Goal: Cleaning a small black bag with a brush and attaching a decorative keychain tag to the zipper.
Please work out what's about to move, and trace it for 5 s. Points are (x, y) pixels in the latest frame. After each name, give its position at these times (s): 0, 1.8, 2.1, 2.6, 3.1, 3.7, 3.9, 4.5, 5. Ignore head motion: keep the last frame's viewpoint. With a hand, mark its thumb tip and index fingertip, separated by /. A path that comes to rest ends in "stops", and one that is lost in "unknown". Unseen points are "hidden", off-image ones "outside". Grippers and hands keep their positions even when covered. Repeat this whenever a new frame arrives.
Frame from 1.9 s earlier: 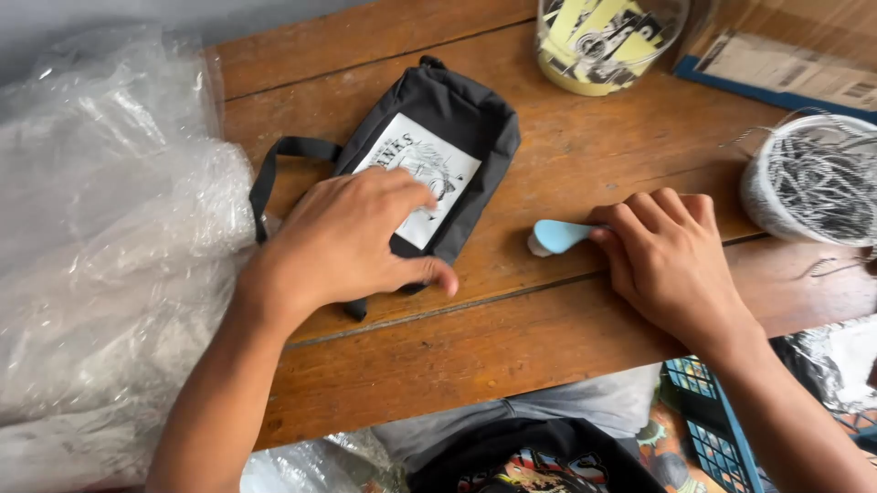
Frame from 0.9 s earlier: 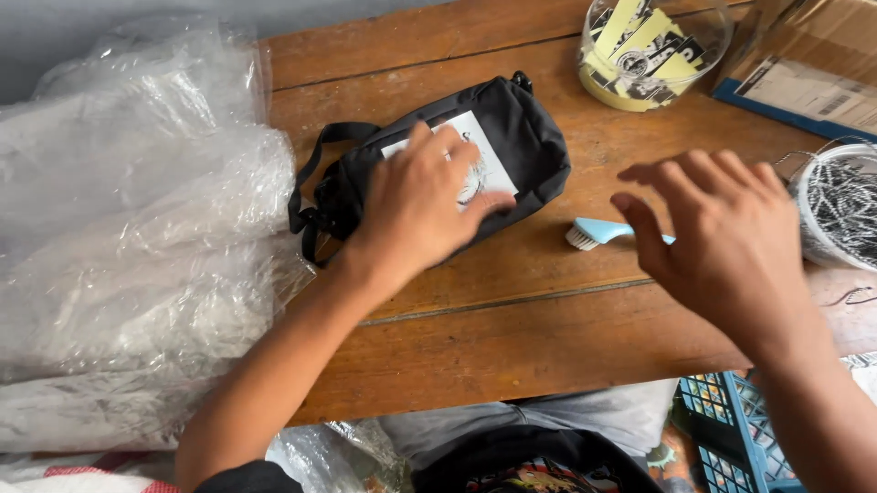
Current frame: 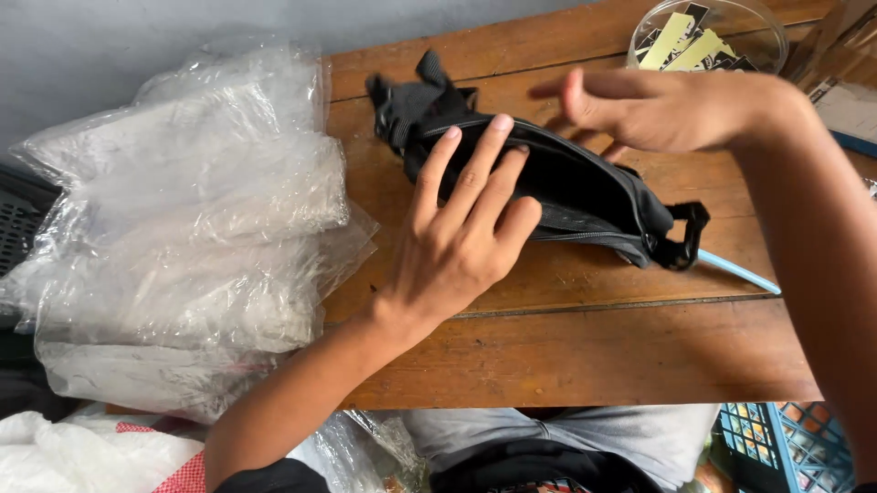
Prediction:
small black bag with white printed patch: (537, 185) (497, 180) (480, 168) (503, 134) (530, 134) (520, 134) (516, 136) (540, 159) (515, 139)
left hand: (522, 187)/(509, 219) (449, 214)/(458, 214) (428, 200)/(422, 215) (434, 144)/(458, 154) (452, 146)/(505, 123) (505, 169)/(524, 171) (516, 175)/(527, 171) (515, 171)/(514, 173) (509, 161)/(507, 168)

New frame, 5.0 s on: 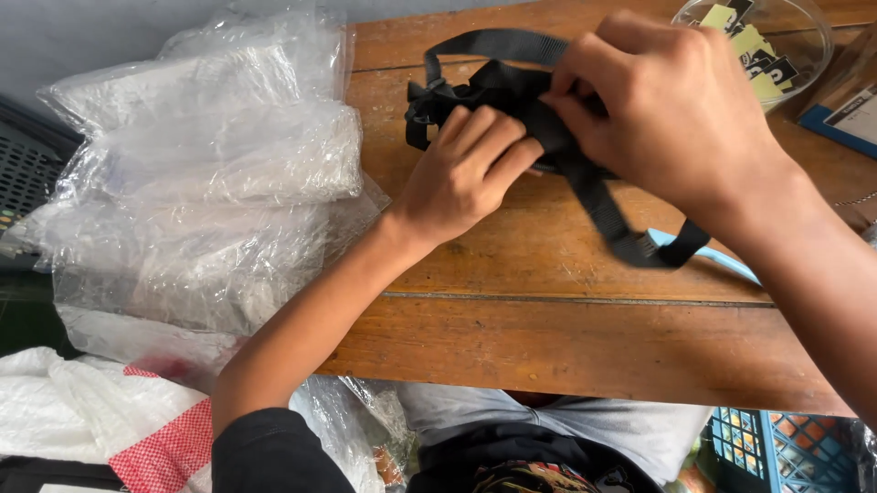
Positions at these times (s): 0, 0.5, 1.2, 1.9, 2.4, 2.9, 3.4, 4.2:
small black bag with white printed patch: (541, 120) (575, 131) (557, 123) (570, 164) (570, 169) (577, 193) (571, 203) (567, 145)
left hand: (534, 142)/(531, 150) (541, 133)/(550, 146) (543, 173)/(536, 170) (523, 170)/(540, 196) (539, 181)/(555, 199) (557, 228)/(560, 237) (562, 259)/(572, 254) (553, 180)/(544, 175)
right hand: (579, 91)/(575, 74) (593, 160)/(638, 157) (573, 145)/(590, 146) (611, 295)/(583, 173) (596, 141)/(618, 175) (609, 143)/(558, 162) (427, 173)/(442, 170) (610, 142)/(579, 99)

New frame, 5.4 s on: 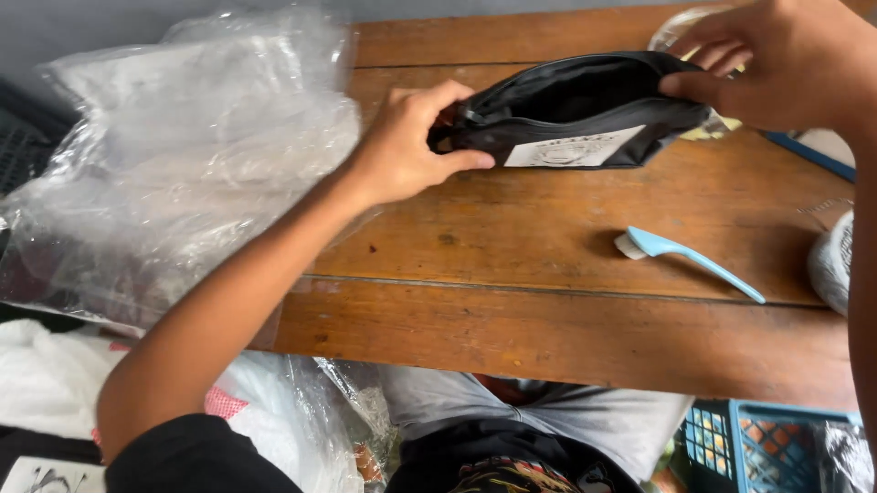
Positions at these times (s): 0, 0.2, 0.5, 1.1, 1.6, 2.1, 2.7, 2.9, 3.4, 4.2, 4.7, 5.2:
small black bag with white printed patch: (575, 112) (555, 121) (550, 116) (569, 148) (582, 147) (566, 139) (546, 129) (548, 127) (526, 132) (515, 130) stops
left hand: (492, 166)/(481, 108) (507, 164)/(481, 124) (516, 173)/(493, 125) (485, 180)/(478, 170) (497, 178)/(491, 144) (494, 186)/(490, 162) (497, 235)/(489, 183) (545, 222)/(508, 177) (638, 127)/(638, 108) (605, 118)/(619, 118) (609, 106)/(629, 102) (612, 100)/(631, 92)
right hand: (671, 80)/(675, 64) (562, 98)/(558, 65) (497, 143)/(508, 101) (542, 195)/(544, 181) (505, 217)/(517, 189) (674, 127)/(672, 96) (627, 148)/(628, 136) (619, 154)/(637, 127) (624, 128)/(630, 126) (624, 137)/(617, 129) (610, 123)/(615, 106) (602, 125)/(609, 119)

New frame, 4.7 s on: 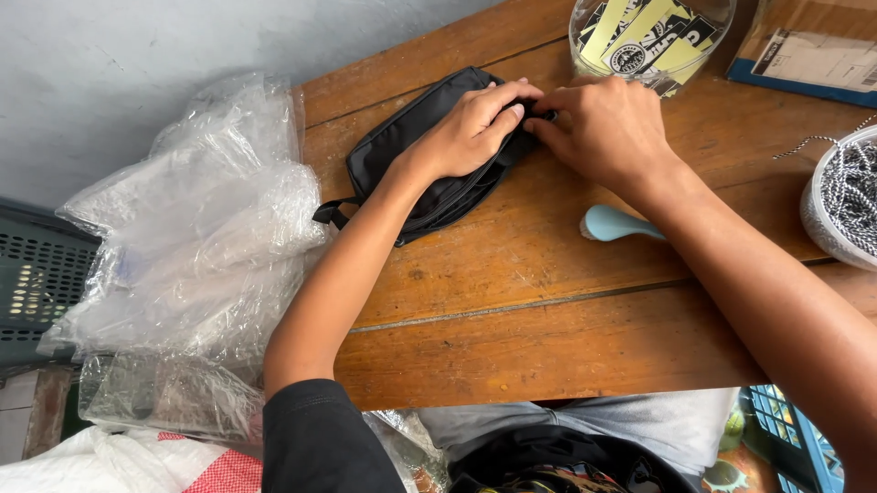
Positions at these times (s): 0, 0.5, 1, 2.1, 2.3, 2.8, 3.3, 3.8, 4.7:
small black bag with white printed patch: (441, 155) (438, 158) (446, 168) (444, 170) (437, 171) (429, 174) (436, 171) (437, 169) (439, 165)
left hand: (519, 110)/(543, 97) (521, 102)/(543, 85) (497, 95)/(518, 100) (524, 190)/(509, 101) (494, 196)/(479, 158) (476, 173)/(463, 183) (470, 172)/(489, 159) (497, 172)/(485, 167) (530, 214)/(504, 147)
right hand: (530, 123)/(534, 102) (523, 127)/(533, 116) (529, 139)/(532, 147) (531, 165)/(535, 134) (512, 206)/(486, 124) (491, 179)/(491, 136) (516, 190)/(508, 131) (529, 185)/(531, 153) (555, 165)/(545, 138)

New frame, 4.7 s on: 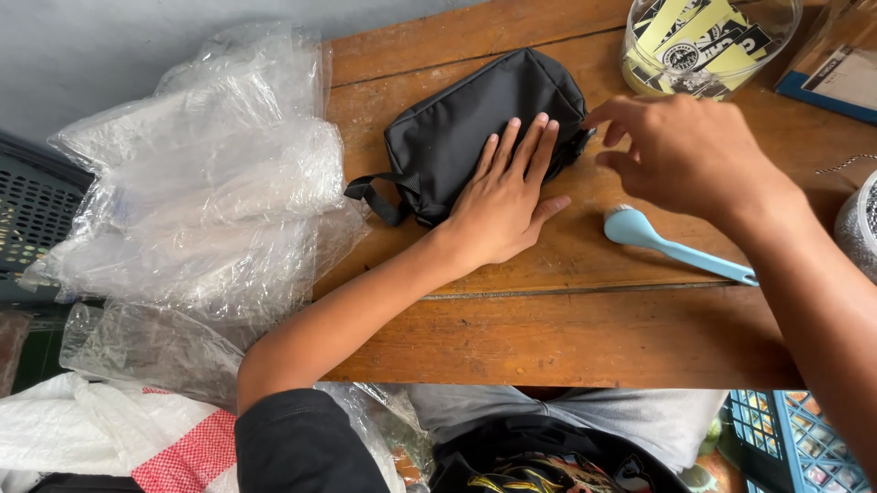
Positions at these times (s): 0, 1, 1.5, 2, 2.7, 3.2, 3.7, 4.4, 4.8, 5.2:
small black bag with white printed patch: (482, 137) (489, 139) (486, 145) (502, 129) (504, 164) (503, 181) (501, 178) (508, 185) (505, 185) (518, 183)
light blue cleaning brush: (678, 251) (678, 251) (678, 251) (678, 251) (678, 251) (678, 251) (652, 163) (612, 144) (601, 176) (640, 219)
left hand: (567, 199)/(552, 126) (538, 157)/(551, 97) (544, 152)/(574, 109) (566, 136)/(557, 71) (462, 118)/(459, 85) (507, 188)/(513, 131) (506, 210)/(501, 142) (512, 221)/(503, 142) (454, 155)/(482, 127) (452, 152)/(456, 119)
right hand: (604, 151)/(596, 123) (589, 164)/(594, 108) (596, 129)/(591, 119) (564, 157)/(589, 85) (564, 98)/(557, 93) (567, 147)/(577, 109) (634, 170)/(643, 162) (599, 152)/(584, 122) (591, 186)/(563, 158) (635, 216)/(592, 193)

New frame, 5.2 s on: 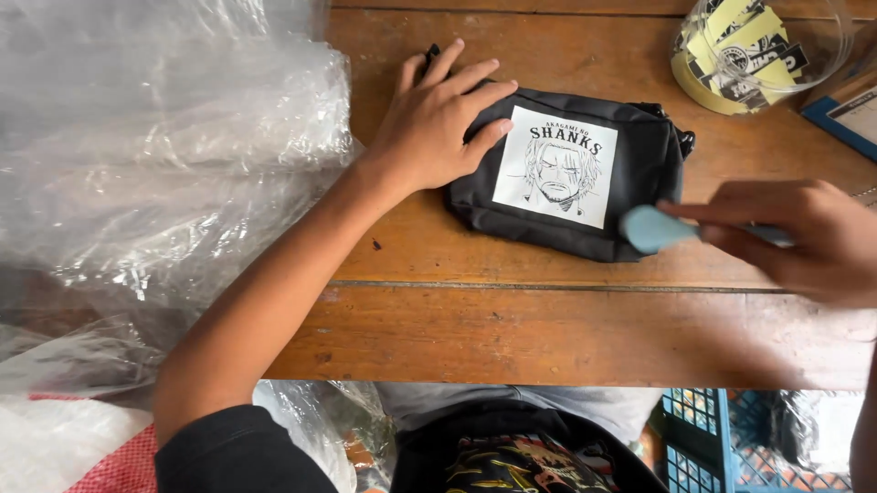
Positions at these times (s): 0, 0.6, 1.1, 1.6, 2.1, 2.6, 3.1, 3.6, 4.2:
light blue cleaning brush: (706, 230) (718, 218) (560, 133) (530, 215) (678, 282) stops
left hand: (506, 125)/(512, 85) (508, 125)/(515, 88) (483, 101)/(507, 70) (489, 101)/(516, 69) (610, 79)/(612, 46) outside outside outside outside
right hand: (711, 228)/(663, 197) (726, 216)/(696, 192) (566, 145)/(547, 122) (555, 221)/(528, 199) (757, 287)/(749, 280) outside outside outside outside

